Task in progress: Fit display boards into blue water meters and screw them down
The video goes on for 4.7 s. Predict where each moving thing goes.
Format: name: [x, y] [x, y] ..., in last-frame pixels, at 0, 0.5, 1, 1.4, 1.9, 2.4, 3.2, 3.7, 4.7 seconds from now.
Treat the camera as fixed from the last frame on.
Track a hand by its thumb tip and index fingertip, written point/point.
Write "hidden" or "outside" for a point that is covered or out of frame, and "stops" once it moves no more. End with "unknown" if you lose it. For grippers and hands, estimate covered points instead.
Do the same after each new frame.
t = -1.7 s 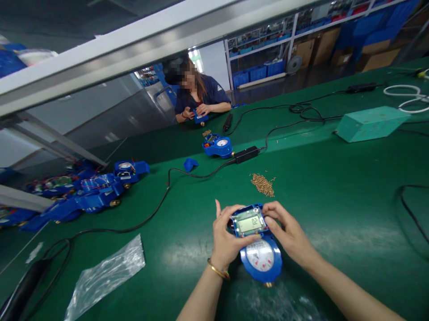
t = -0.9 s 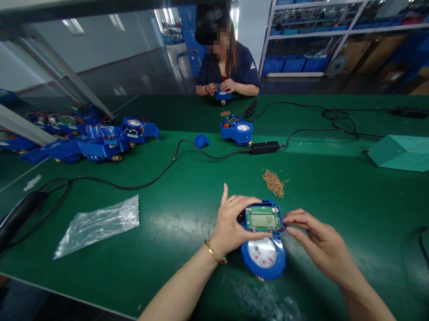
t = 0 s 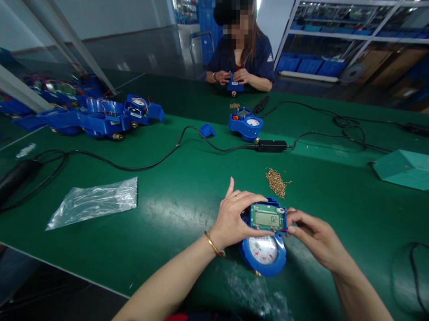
left hand: [279, 239]/[269, 202] [280, 238]/[267, 202] [279, 236]/[267, 201] [279, 236]/[266, 200] [279, 238]/[268, 200] [279, 237]/[268, 200] [279, 235]/[267, 200] [278, 232]/[267, 200] [266, 225]/[265, 198]
right hand: [287, 227]/[286, 231] [290, 235]/[286, 233] [285, 228]/[283, 222] [287, 231]/[284, 221] [294, 231]/[287, 227] [295, 232]/[288, 228] [290, 230]/[284, 228] [287, 226]/[285, 224] [283, 224]/[277, 213]

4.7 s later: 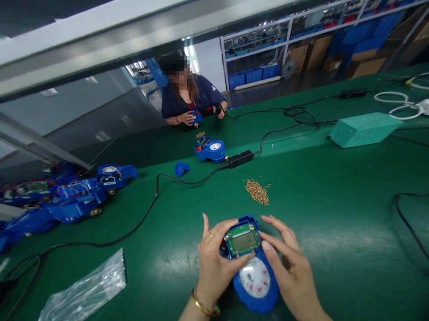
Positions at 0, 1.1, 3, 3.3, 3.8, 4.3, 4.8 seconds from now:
left hand: [253, 251]/[240, 224] [251, 250]/[243, 222] [265, 257]/[242, 223] [260, 261]/[243, 221] [255, 257]/[242, 223] [255, 257]/[243, 222] [258, 263]/[244, 222]
right hand: [265, 245]/[256, 235] [266, 250]/[260, 237] [266, 237]/[261, 228] [269, 238]/[267, 224] [269, 229]/[261, 216] [263, 234]/[257, 218] [267, 261]/[257, 212]

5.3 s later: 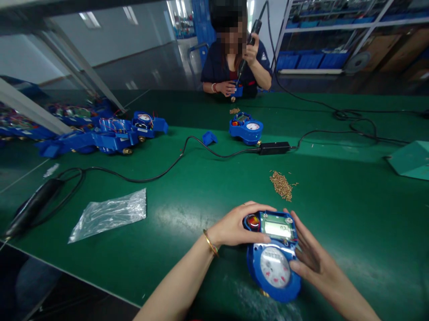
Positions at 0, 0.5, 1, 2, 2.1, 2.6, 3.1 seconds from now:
blue water meter: [273, 253] [270, 243] [268, 244] [268, 248] [268, 248] [269, 249] [273, 241]
left hand: [275, 247]/[279, 212] [270, 245]/[273, 211] [272, 244]/[279, 213] [273, 246]/[270, 208] [273, 247]/[270, 209] [274, 248]/[270, 209] [274, 232]/[272, 200]
right hand: [288, 257]/[291, 216] [297, 180]/[296, 183] [298, 184]/[297, 187] [261, 213]/[271, 216] [261, 214]/[271, 217] [257, 215]/[270, 208] unknown

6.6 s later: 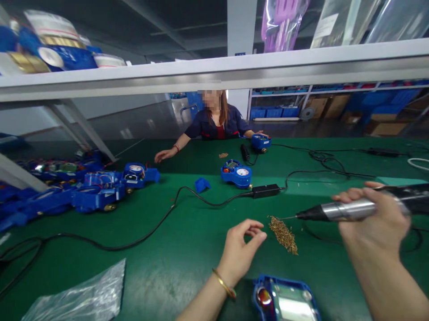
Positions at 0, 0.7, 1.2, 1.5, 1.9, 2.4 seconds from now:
blue water meter: [285, 305] [285, 305] [285, 305] [285, 305] [285, 305] [286, 317]
left hand: [267, 235]/[266, 230] [303, 275]/[293, 283] [331, 316]/outside outside outside outside/[264, 296]

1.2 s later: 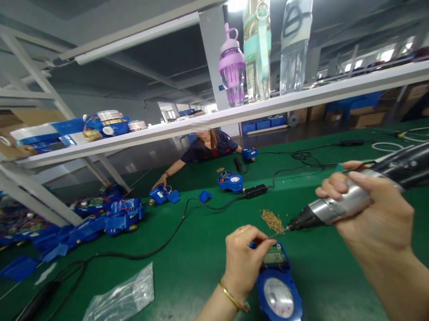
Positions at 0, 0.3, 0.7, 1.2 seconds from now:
silver and black electric screwdriver: [355, 196] [406, 204] [428, 236] [329, 216]
left hand: [275, 240]/[270, 247] [287, 256]/[284, 258] [302, 280]/[306, 268] [271, 279]/[257, 262]
right hand: [348, 175]/[350, 169] [379, 186]/[375, 176] [418, 204]/[412, 193] [305, 207]/[309, 198]

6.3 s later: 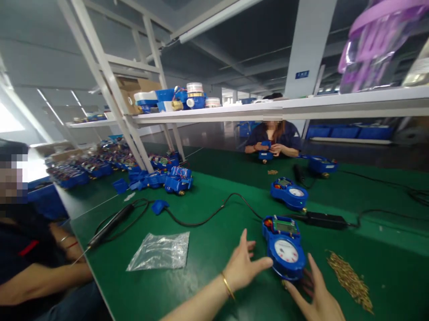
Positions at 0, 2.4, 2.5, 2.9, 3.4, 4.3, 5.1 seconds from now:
blue water meter: [284, 245] [245, 186] stops
blue water meter: [177, 185] [195, 195] [207, 203] outside outside outside outside
green LCD display board: hidden [194, 193] [203, 205] [278, 294] [328, 291] [373, 318] outside
left hand: [269, 257]/[247, 227] [185, 188]/[188, 190] [198, 195]/[201, 198] [312, 299]/[317, 293] [296, 249]/[294, 252] [322, 287]/[321, 282] outside

